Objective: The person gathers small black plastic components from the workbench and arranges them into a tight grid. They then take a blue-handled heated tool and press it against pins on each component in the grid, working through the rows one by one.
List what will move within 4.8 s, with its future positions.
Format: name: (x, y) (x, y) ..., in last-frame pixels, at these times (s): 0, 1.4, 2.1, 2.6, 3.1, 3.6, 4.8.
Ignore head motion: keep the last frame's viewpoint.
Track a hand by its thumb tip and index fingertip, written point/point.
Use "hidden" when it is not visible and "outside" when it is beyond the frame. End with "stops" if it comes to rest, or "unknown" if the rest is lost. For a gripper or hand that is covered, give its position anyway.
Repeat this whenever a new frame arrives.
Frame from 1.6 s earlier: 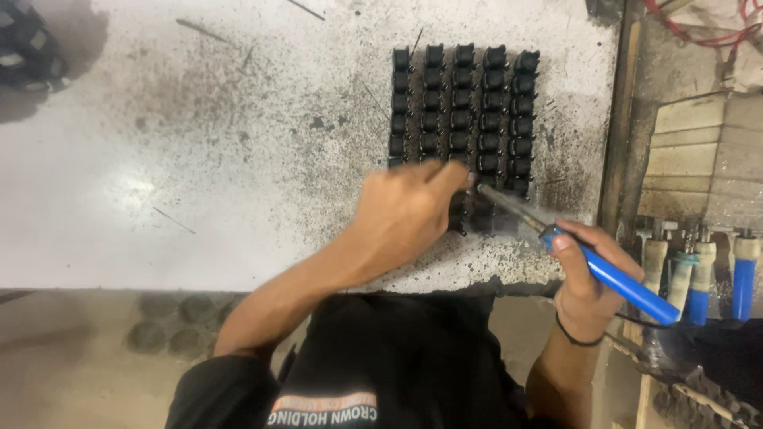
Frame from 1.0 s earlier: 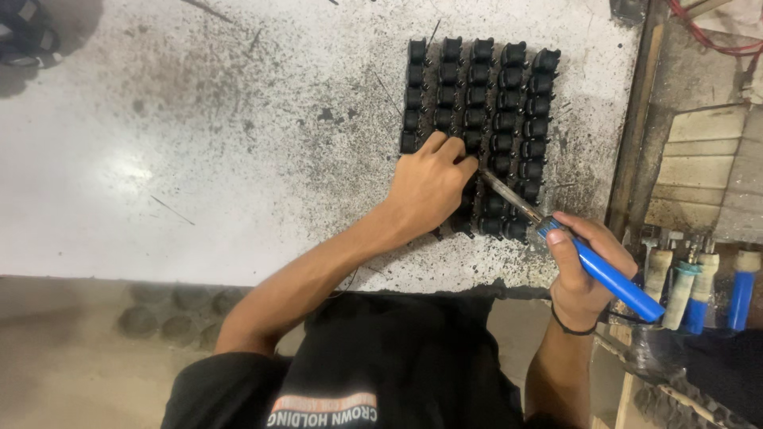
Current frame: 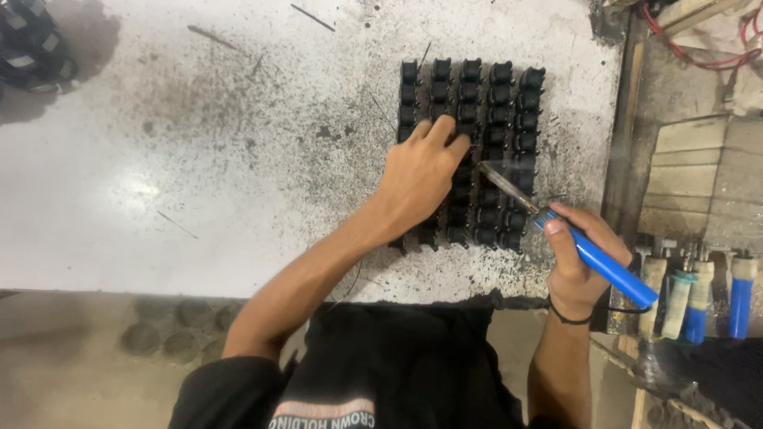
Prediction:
blue-handled soldering iron: (569, 235) (574, 208) (571, 197) (574, 190) (579, 178) (580, 174) (578, 150)
left hand: (450, 151)/(466, 136) (467, 118)/(484, 98) (453, 150)/(462, 140) (462, 151)/(469, 137) (456, 116)/(473, 102) (456, 131)/(469, 114) (452, 99)/(467, 86)
right hand: (553, 224)/(558, 208) (561, 197)/(564, 180) (540, 182)/(551, 167) (546, 180)/(555, 167) (562, 167)/(573, 153) (557, 163)/(569, 149) (561, 140)/(568, 126)

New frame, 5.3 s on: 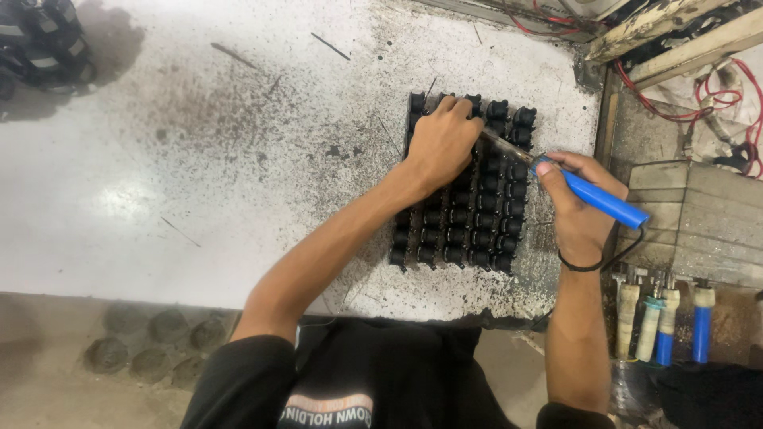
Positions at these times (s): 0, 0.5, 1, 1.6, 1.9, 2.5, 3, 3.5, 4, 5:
blue-handled soldering iron: (563, 176) (573, 176) (568, 161) (563, 158) (567, 157) (547, 164) (543, 156) (541, 152) (540, 154) (541, 175)
thin solder wire: (364, 274) (386, 238) (362, 249) (363, 254) (364, 256) (337, 268) (342, 270) (343, 273) (348, 265) (340, 272)
left hand: (461, 140)/(470, 132) (476, 126)/(490, 126) (457, 113)/(465, 108) (460, 118)/(466, 114) (465, 124)/(472, 117) (424, 115)/(434, 107) (431, 125)/(439, 113) (440, 122)/(449, 111) (441, 125)/(449, 111) (438, 139)/(445, 131)
right hand: (543, 166)/(550, 154) (557, 162)/(561, 150) (552, 152)/(558, 142) (547, 147)/(553, 138) (543, 144)/(550, 134) (535, 154)/(539, 143) (526, 145)/(532, 134) (522, 141)/(528, 131) (518, 140)/(526, 130) (521, 165)/(529, 154)

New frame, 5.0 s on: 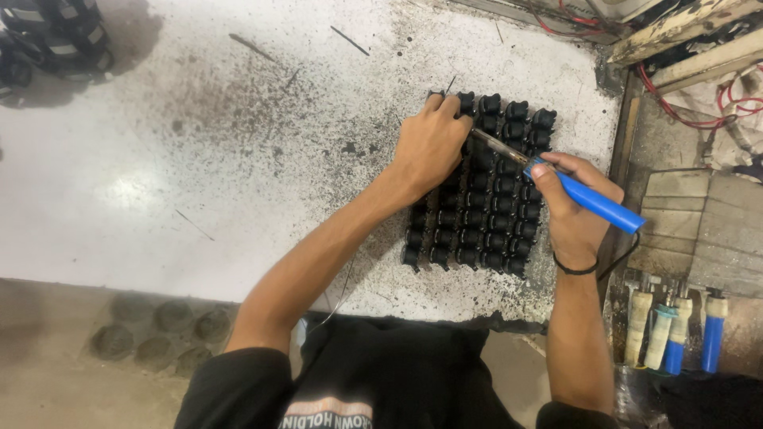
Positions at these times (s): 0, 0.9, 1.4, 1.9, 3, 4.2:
blue-handled soldering iron: (558, 179) (558, 198) (552, 205) (559, 202) (540, 230) (539, 254)
thin solder wire: (349, 268) (339, 281) (341, 286) (343, 287) (332, 307) hidden
left hand: (452, 138)/(460, 129) (433, 143)/(440, 134) (445, 158)/(451, 150) (453, 150)/(454, 141) (447, 183)/(456, 170) (445, 204)/(453, 191)
right hand: (538, 167)/(546, 156) (547, 186)/(551, 174) (533, 192)/(542, 179) (540, 190)/(549, 178) (513, 214)/(530, 200) (509, 236)/(527, 222)

